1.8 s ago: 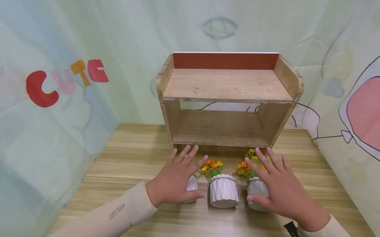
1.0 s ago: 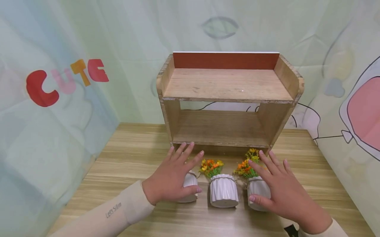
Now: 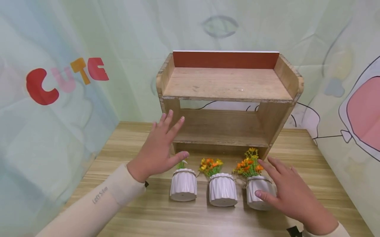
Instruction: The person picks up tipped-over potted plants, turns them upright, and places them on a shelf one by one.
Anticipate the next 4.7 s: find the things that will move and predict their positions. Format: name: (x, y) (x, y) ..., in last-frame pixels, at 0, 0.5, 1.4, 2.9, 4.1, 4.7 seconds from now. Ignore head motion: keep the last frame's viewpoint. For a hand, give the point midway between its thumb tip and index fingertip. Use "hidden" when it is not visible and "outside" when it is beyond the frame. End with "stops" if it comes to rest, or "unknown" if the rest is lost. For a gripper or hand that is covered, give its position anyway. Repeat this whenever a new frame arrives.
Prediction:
left hand: (180, 134) (171, 117) (158, 97) (160, 80) stops
right hand: (247, 175) (250, 175) (254, 174) (262, 172) (262, 175) (261, 178)

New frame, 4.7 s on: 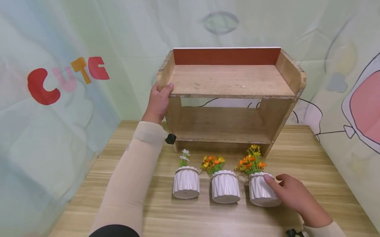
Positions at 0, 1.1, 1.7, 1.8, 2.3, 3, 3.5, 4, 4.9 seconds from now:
right hand: (263, 175) (257, 178) (255, 178) (255, 178) (258, 179) (260, 173) stops

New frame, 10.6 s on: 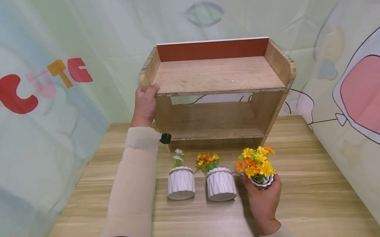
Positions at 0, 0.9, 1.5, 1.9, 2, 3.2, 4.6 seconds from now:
white ribbed pot with yellow and orange flowers: (259, 174) (259, 174) (259, 173) (258, 172) (258, 172) (257, 166) (258, 148)
right hand: (246, 170) (248, 171) (246, 169) (245, 168) (245, 168) (246, 160) (247, 144)

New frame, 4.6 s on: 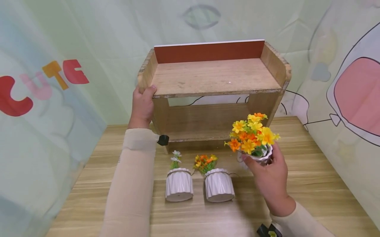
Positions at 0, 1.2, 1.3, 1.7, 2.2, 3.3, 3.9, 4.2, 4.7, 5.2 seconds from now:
white ribbed pot with yellow and orange flowers: (255, 149) (257, 140) (257, 140) (257, 139) (258, 137) (259, 134) (259, 132) (259, 131) (260, 127) (263, 124)
right hand: (244, 145) (245, 136) (245, 136) (247, 135) (247, 132) (248, 130) (248, 126) (248, 125) (249, 121) (251, 118)

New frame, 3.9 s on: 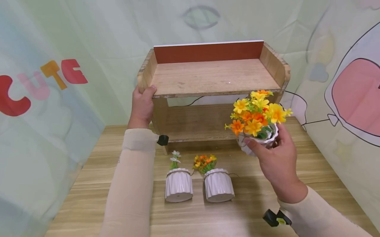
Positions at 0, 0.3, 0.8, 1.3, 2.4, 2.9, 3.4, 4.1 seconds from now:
white ribbed pot with yellow and orange flowers: (259, 132) (259, 130) (260, 127) (263, 123) (262, 115) (265, 108) (267, 103) (269, 91)
right hand: (247, 126) (247, 125) (249, 121) (251, 118) (250, 109) (252, 103) (253, 98) (256, 88)

